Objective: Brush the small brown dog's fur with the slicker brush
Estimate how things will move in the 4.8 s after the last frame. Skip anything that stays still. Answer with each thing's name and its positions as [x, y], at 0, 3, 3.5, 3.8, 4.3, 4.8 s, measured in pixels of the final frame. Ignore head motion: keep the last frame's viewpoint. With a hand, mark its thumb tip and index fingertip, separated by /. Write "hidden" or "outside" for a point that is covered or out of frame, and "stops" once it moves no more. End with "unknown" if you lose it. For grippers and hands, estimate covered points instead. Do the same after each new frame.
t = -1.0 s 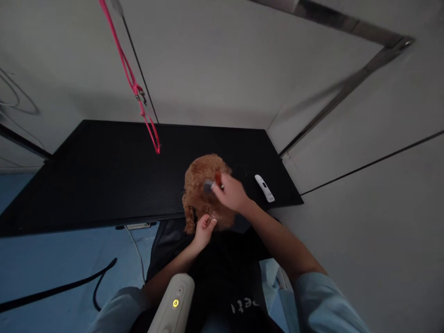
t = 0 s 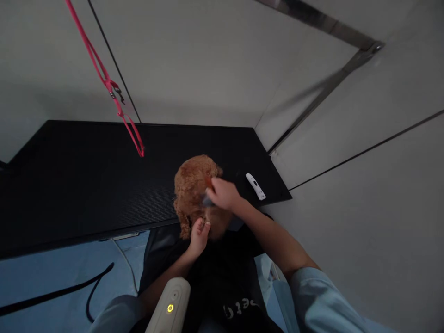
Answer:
slicker brush with orange-brown handle: [209, 192] [223, 224] [229, 220] [225, 217] [245, 209] [251, 204]
right hand: [210, 188]/[213, 187] [228, 228]/[228, 228] [231, 225]/[230, 224] [232, 219]/[231, 217] [244, 212]/[242, 209] [252, 208]/[249, 205]

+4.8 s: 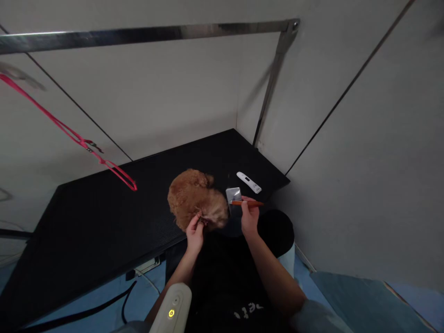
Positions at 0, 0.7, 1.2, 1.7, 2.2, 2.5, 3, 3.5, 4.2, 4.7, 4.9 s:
slicker brush with orange-brown handle: [239, 200] [207, 220] [204, 205] [213, 192] [216, 193] [215, 197] [208, 190] [209, 182] [197, 206] [192, 214] [183, 206]
small brown dog: [195, 199] [192, 198] [187, 202] [188, 205] [190, 201] [191, 200] [192, 200] [193, 201] [191, 201] [190, 201] [190, 205]
left hand: [204, 220]/[199, 213] [194, 214]/[196, 223] [188, 219]/[188, 224] [183, 220]/[185, 224] [191, 224]/[186, 223] [197, 213]/[200, 216] [208, 220]/[200, 221] [206, 220]/[199, 221] [206, 219]/[201, 219] [200, 223]/[196, 223] [196, 227]/[193, 226]
right hand: [241, 203]/[239, 202] [215, 206]/[215, 206] [207, 201]/[207, 199] [207, 191]/[208, 192] [214, 188]/[215, 191] [216, 189]/[216, 190] [208, 193]/[207, 192] [207, 191]/[207, 188] [196, 203]/[199, 201] [190, 203]/[193, 200] [182, 202]/[185, 199]

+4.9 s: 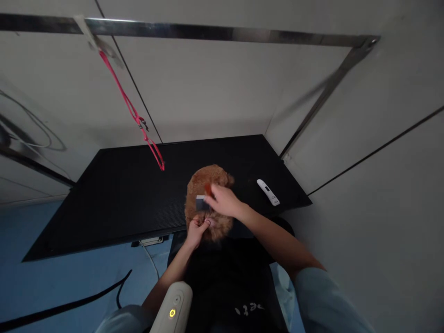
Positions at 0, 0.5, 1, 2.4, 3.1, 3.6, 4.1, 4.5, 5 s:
slicker brush with orange-brown handle: [205, 199] [200, 189] [225, 187] [251, 226] [210, 242] [210, 236] [221, 227] [209, 261] [213, 250]
left hand: [210, 221]/[206, 220] [207, 223]/[203, 220] [209, 220]/[204, 224] [213, 227]/[209, 215] [225, 215]/[218, 213] [224, 218]/[218, 214] [225, 217]/[220, 213] [226, 214]/[218, 212] [227, 218]/[217, 219]
right hand: [205, 195]/[208, 193] [199, 192]/[201, 189] [222, 193]/[223, 191] [262, 227]/[258, 227] [209, 245]/[204, 238] [203, 252]/[198, 247] [210, 252]/[206, 245] [209, 265]/[202, 261] [209, 264]/[201, 258]

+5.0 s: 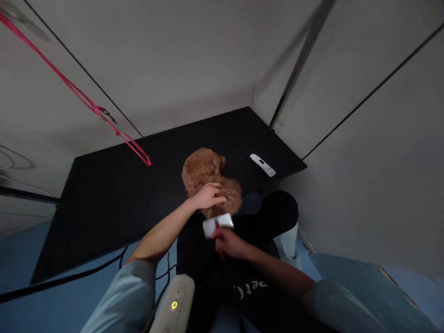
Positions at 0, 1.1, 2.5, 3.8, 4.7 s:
slicker brush with orange-brown handle: [219, 229] [224, 228] [218, 230] [234, 192] [231, 196]
left hand: [226, 198]/[217, 201] [212, 190]/[217, 193] [220, 201]/[219, 207] [220, 204]/[218, 206] [227, 208]/[227, 209]
right hand: [217, 243]/[209, 239] [220, 248]/[213, 245] [219, 244]/[212, 241] [240, 193]/[241, 193] [236, 194]/[238, 191]

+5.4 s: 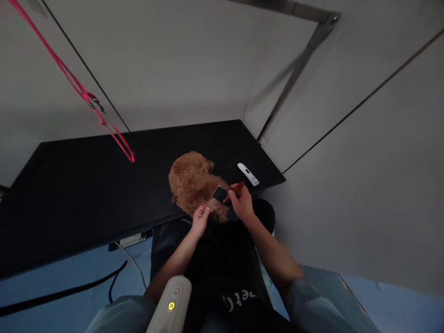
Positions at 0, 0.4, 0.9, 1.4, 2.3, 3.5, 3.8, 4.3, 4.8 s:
slicker brush with orange-brown handle: [225, 194] [222, 191] [230, 186] [235, 184] [224, 177] [220, 185] [202, 195] [194, 174] [197, 178]
left hand: [210, 207]/[209, 212] [209, 209]/[208, 213] [209, 209]/[207, 214] [209, 211]/[206, 216] [206, 212]/[204, 216] [212, 205]/[213, 208] [216, 207]/[218, 211] [215, 206]/[217, 209] [214, 208]/[215, 213]
right hand: [230, 195]/[231, 191] [227, 192]/[228, 188] [229, 193]/[230, 188] [229, 195]/[229, 192] [219, 184]/[220, 181] [222, 179]/[223, 178] [201, 182]/[203, 179] [194, 180]/[195, 178] [197, 178]/[198, 176]

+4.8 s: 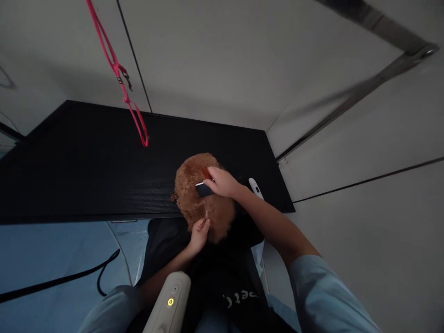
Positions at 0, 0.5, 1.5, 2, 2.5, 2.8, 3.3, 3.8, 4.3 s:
slicker brush with orange-brown handle: [205, 185] [211, 199] [209, 170] [209, 187] [215, 206] [218, 207] [221, 207] [247, 201] [226, 220]
left hand: [212, 220]/[211, 225] [206, 219]/[203, 216] [213, 227]/[217, 216] [211, 226]/[217, 217] [210, 226]/[217, 222] [209, 226]/[213, 226] [208, 223]/[206, 212] [200, 215]/[202, 213] [206, 213]/[207, 214]
right hand: [204, 186]/[206, 184] [217, 179]/[218, 176] [209, 180]/[208, 176] [211, 184]/[212, 181] [220, 190]/[222, 186] [225, 197]/[225, 194] [234, 202]/[235, 197] [247, 204]/[247, 201] [241, 222]/[241, 218]

